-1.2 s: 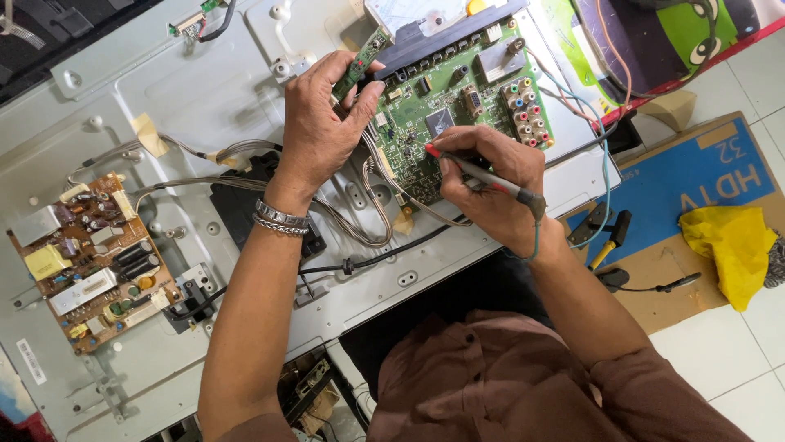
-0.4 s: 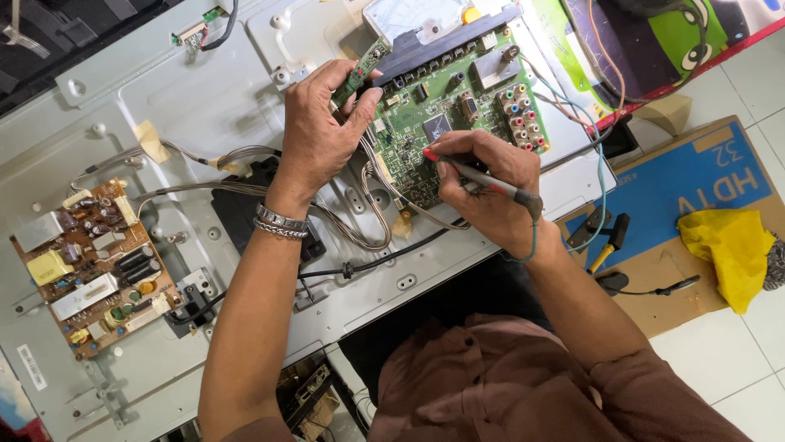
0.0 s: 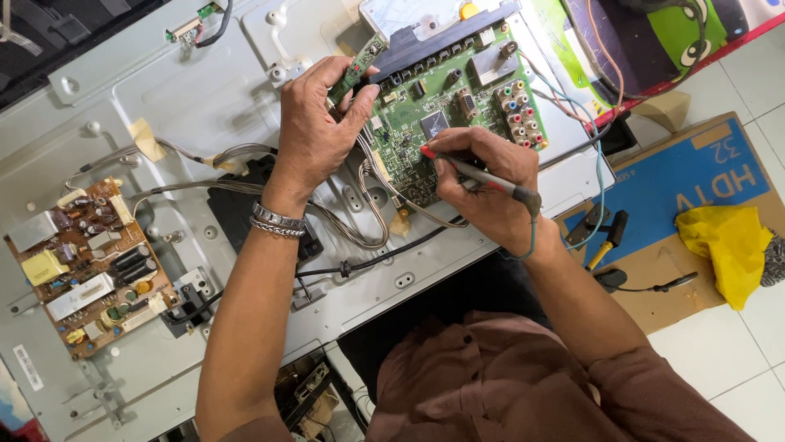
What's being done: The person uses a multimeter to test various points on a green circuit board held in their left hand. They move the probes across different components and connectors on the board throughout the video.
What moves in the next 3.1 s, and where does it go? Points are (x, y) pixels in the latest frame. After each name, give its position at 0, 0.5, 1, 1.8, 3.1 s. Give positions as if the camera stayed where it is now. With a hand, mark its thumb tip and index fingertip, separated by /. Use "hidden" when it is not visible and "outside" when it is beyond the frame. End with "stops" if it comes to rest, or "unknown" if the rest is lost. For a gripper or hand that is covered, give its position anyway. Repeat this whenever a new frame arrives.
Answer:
gray and red multimeter probe: (482, 177) (481, 176) (482, 177) (603, 157) (557, 202)
right hand: (438, 161)/(434, 150) (438, 159)/(436, 150) (440, 158)/(435, 151) (569, 134)/(573, 110) (513, 178)/(514, 161)

